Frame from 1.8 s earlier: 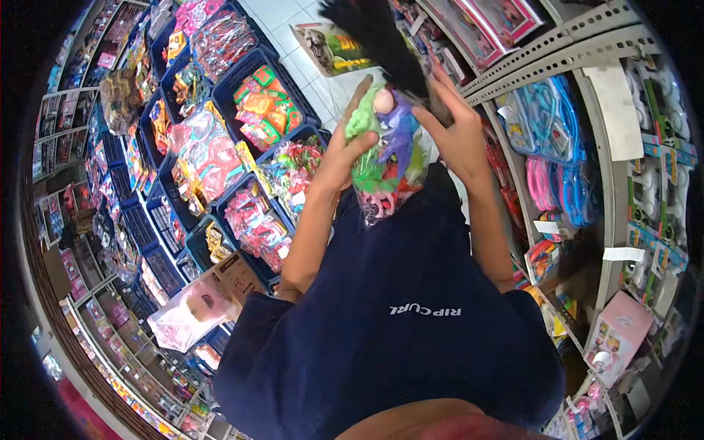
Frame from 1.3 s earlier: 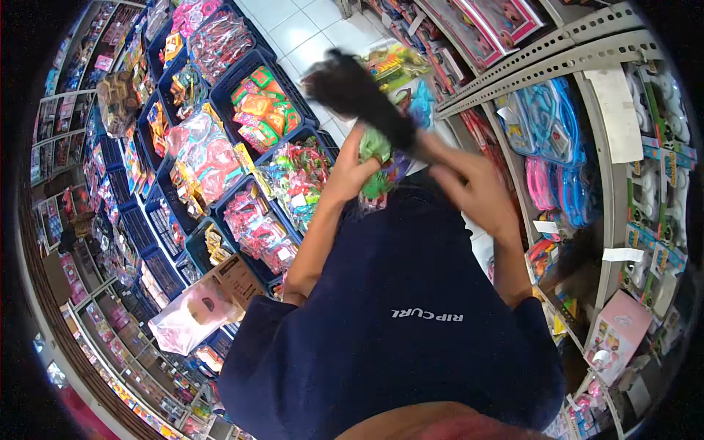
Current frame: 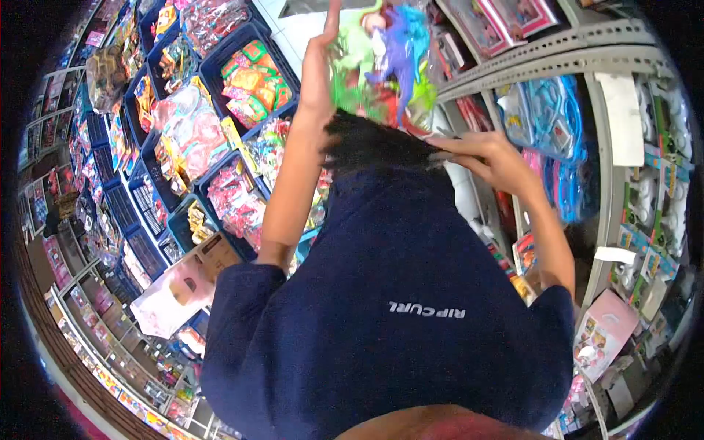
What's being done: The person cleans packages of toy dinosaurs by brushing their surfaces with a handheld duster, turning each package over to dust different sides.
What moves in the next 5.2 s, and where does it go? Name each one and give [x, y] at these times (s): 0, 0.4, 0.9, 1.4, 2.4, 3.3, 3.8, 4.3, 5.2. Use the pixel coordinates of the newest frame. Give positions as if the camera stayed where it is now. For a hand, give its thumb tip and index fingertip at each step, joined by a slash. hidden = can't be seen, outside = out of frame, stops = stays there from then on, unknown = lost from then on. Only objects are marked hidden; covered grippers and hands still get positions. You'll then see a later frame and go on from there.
clear bag of toy dinosaurs: [382, 60] [373, 62] [371, 69] [351, 53] [360, 60] [340, 57] [347, 84] [374, 87] [390, 74]
black feather duster: [385, 145] [383, 132] [449, 49] [450, 52] [380, 46] [410, 59] [431, 83] [448, 123] [456, 124]
left hand: [335, 35]/[347, 9] [339, 24]/[343, 3] [311, 36]/[329, 21] [276, 48]/[299, 21] [306, 89]/[324, 49] [283, 107]/[278, 51] [274, 139]/[305, 75] [309, 90]/[335, 53] [348, 38]/[383, 26]
right hand: [459, 159]/[438, 141] [462, 153]/[441, 135] [493, 124]/[483, 96] [471, 138]/[465, 109] [438, 122]/[433, 87] [433, 140]/[431, 112] [467, 147]/[456, 115] [472, 164]/[458, 144] [495, 170]/[485, 156]

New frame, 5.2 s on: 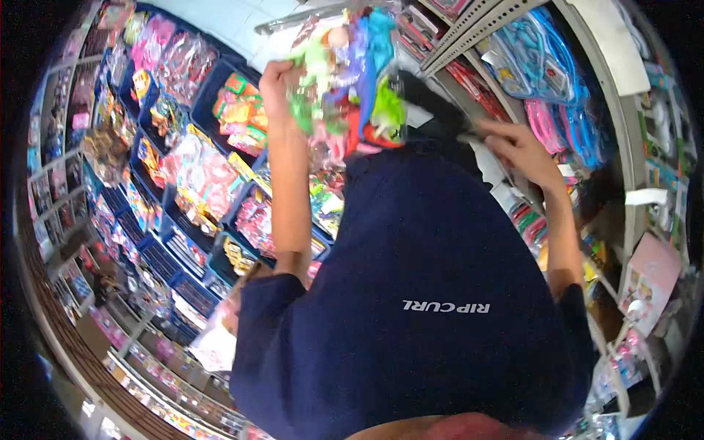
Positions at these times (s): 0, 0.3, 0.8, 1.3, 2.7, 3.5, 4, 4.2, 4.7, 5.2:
clear bag of toy dinosaurs: [343, 79] [346, 44] [357, 38] [383, 91] [425, 203] [410, 216] [429, 206] [439, 172] [450, 179] [491, 169]
black feather duster: [431, 104] [423, 91] [441, 79] hidden [403, 107] [444, 99] [448, 66] [435, 79] [404, 114] [483, 84]
left hand: [285, 62]/[317, 34] [280, 51]/[293, 36] [294, 51]/[311, 36] [318, 81]/[334, 54] [383, 224]/[357, 207] [398, 239]/[390, 227] [409, 234]/[403, 225] [379, 232]/[397, 196] [389, 218]/[361, 165] [435, 156]/[416, 134]
right hand: [488, 141]/[473, 129] [463, 147]/[457, 129] [441, 146]/[437, 141] [419, 88]/[408, 77] [464, 211]/[449, 167] [479, 188]/[458, 166] [477, 118]/[459, 104] [469, 153]/[449, 131] [479, 186]/[464, 152] [530, 181]/[525, 136]

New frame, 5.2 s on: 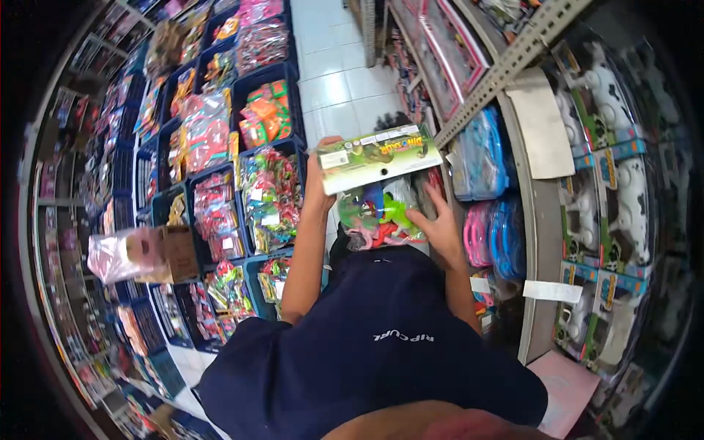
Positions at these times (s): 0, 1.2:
clear bag of toy dinosaurs: [380, 189] [414, 114]
black feather duster: [398, 123] [430, 130]
left hand: [341, 155]/[339, 139] [381, 107]/[388, 117]
right hand: [409, 212]/[424, 183] [402, 187]/[408, 179]

